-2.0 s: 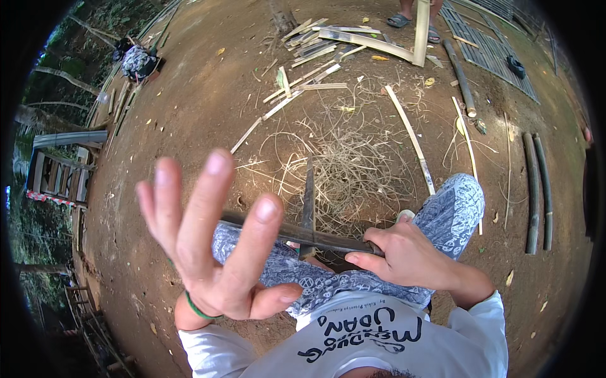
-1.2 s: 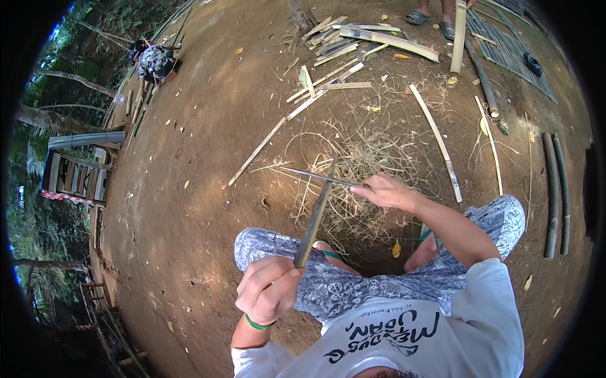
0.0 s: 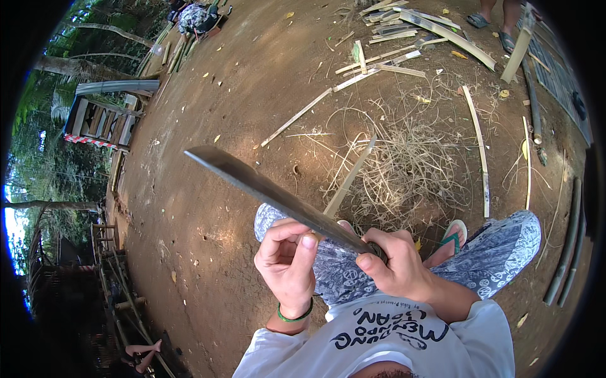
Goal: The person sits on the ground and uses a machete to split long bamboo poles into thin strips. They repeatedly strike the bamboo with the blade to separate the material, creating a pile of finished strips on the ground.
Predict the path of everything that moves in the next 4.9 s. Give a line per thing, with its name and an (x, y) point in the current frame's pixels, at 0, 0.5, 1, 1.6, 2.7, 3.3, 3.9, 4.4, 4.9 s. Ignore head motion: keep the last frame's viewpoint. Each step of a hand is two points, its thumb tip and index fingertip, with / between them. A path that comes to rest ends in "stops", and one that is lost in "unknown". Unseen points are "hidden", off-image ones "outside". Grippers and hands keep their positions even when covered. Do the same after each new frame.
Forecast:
machete: (289, 205) (278, 230) (290, 224) (313, 189) (352, 165) (377, 153) (356, 151) (346, 175) (385, 142)
long thin bamboo strip: (348, 181) (349, 194) (345, 192) (329, 189) (321, 174) (318, 168) (320, 159) (309, 168) (310, 153)
left hand: (311, 235)/(303, 227) (326, 245)/(320, 240) (314, 243)/(312, 245) (288, 234)/(292, 234) (272, 224)/(272, 224) (256, 231)/(262, 217) (256, 211)/(269, 196) (254, 217)/(266, 201) (230, 211)/(242, 192)
right hand: (352, 259)/(364, 254) (350, 279)/(368, 264) (352, 269)/(365, 250) (353, 226)/(368, 230) (373, 181)/(384, 190) (391, 157)/(403, 174) (373, 176)/(379, 191) (366, 177)/(373, 183) (392, 160)/(400, 178)

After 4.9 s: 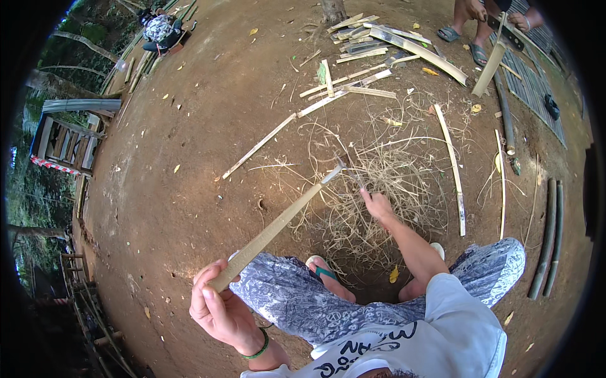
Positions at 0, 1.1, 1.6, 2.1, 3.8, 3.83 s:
machete: (354, 170) (343, 172) (328, 185) (342, 178) (264, 291) (266, 291)
long thin bamboo strip: (284, 219) (293, 223) (287, 224) (285, 223) (326, 261) (325, 263)
left hand: (201, 291)/(210, 267) (229, 309)/(232, 283) (213, 287)/(227, 268) (211, 294)/(223, 273) (304, 310)/(296, 300) (305, 309)/(297, 299)
right hand: (362, 189)/(371, 205) (362, 182)/(376, 189) (350, 199)/(358, 208) (360, 192)/(372, 202) (343, 345)/(348, 322) (343, 346)/(348, 323)

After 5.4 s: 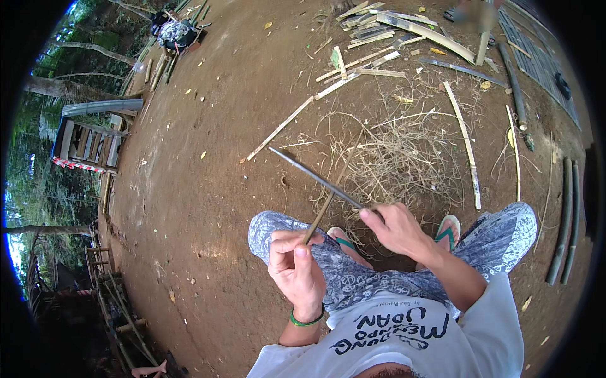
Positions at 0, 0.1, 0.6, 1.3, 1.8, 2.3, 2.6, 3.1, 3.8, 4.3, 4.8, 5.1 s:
machete: (320, 180) (313, 190) (314, 180) (306, 207) (306, 206) (346, 154) (340, 150) (354, 148) (365, 138) (363, 150) (363, 143) (363, 144)
long thin bamboo strip: (329, 200) (331, 192) (323, 190) (311, 183) (316, 184) (313, 184) (309, 174) (310, 170) (305, 167) (308, 166) (304, 169) (308, 171)
left hand: (299, 247)/(301, 241) (297, 246)/(300, 241) (284, 243)/(288, 240) (262, 239)/(269, 240) (267, 239)/(275, 242) (256, 242)/(269, 242) (244, 241)/(260, 241) (249, 244)/(256, 234) (225, 238)/(239, 231) (216, 241)/(232, 229) (222, 244)/(237, 231) (231, 250)/(246, 237)
right hand: (360, 213)/(372, 223) (356, 226)/(367, 233) (351, 226)/(362, 238) (348, 230)/(362, 231) (356, 220)/(367, 224) (370, 172)/(386, 185) (367, 168)/(381, 179) (379, 160)/(393, 173) (385, 144)/(400, 155) (383, 154)/(397, 165) stops

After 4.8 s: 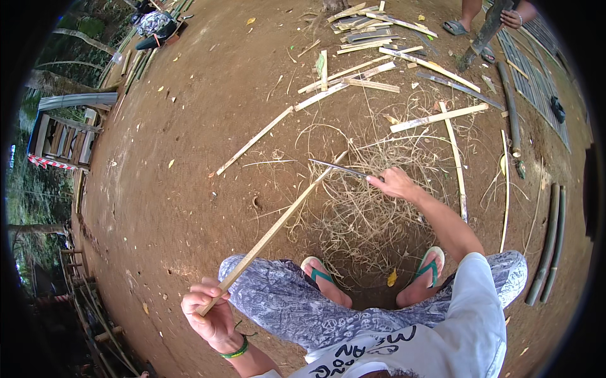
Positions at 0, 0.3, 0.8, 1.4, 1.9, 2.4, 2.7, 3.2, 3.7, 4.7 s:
machete: (346, 170) (345, 170) (344, 174) (362, 157) (344, 162) (304, 106) outside outside (346, 205) (354, 161)
long thin bamboo strip: (279, 224) (284, 229) (282, 224) (284, 226) (277, 231) (265, 85) (359, 115) (404, 115) (372, 146) (369, 196)
left hand: (191, 320)/(206, 300) (203, 330)/(216, 309) (199, 327)/(212, 308) (209, 332)/(221, 312) (200, 317)/(217, 295) (128, 226)/(140, 147) (363, 197)/(315, 157) (408, 229)/(413, 216) (369, 229)/(381, 207) (360, 291)/(357, 255)
right hand: (364, 184)/(380, 191) (368, 183)/(384, 191) (369, 183)/(386, 186) (376, 166)/(395, 170) (360, 184)/(373, 188) (317, 145)/(320, 138) (371, 86)/(366, 83) (421, 69)/(414, 75) (412, 205)/(419, 200) (422, 179)/(424, 170)

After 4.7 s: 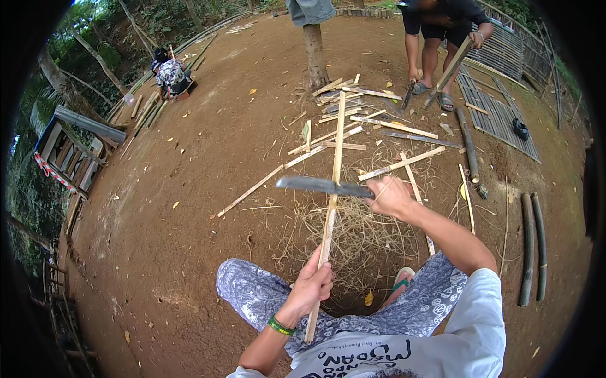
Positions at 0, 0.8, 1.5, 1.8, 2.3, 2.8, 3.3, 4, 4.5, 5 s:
machete: (328, 187) (410, 140) (333, 197) (330, 205) (362, 153) (407, 115) (317, 243) (361, 159) (377, 139) (373, 107)
long thin bamboo strip: (333, 198) (311, 228) (329, 208) (334, 211) (344, 219) (330, 216) (330, 203) (345, 224) (349, 230) (354, 197)
left hand: (332, 268)/(330, 245) (286, 337)/(288, 317) (323, 270)/(330, 252) (321, 285)/(328, 266) (313, 317)/(322, 299) (303, 309)/(314, 301) (314, 257)/(322, 277) (316, 289)/(319, 307) (311, 304)/(313, 321) (327, 279)/(323, 292)
right hand: (376, 196)/(378, 190) (418, 154)/(427, 152) (379, 200)/(382, 196) (383, 192)/(387, 192) (407, 168)/(409, 169) (422, 147)/(426, 151) (367, 232)/(369, 229) (399, 182)/(400, 183) (406, 161)/(411, 163) (365, 163)/(368, 165)

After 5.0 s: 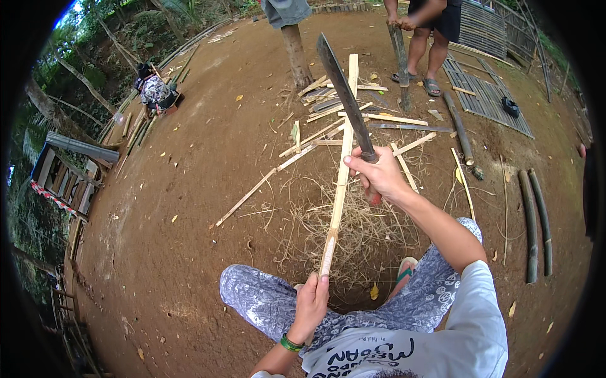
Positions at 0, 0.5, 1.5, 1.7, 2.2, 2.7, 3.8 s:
machete: (348, 102) (341, 85) (350, 70) (356, 68) (347, 103) (325, 144) (326, 183)
long thin bamboo strip: (340, 194) (334, 162) (346, 169) (346, 168) (331, 185) (333, 190) (335, 224)
left hand: (325, 277)/(322, 291) (329, 245)/(328, 254) (327, 256)/(323, 266) (320, 263)/(316, 273) (307, 293)/(309, 307) (301, 310)/(304, 324) (303, 332)/(305, 343)
right hand: (346, 159)/(351, 161) (342, 151)/(347, 156) (356, 132)/(362, 139) (358, 135)/(364, 142) (372, 137)/(377, 141) (377, 144)/(380, 140) (380, 175)/(382, 174)

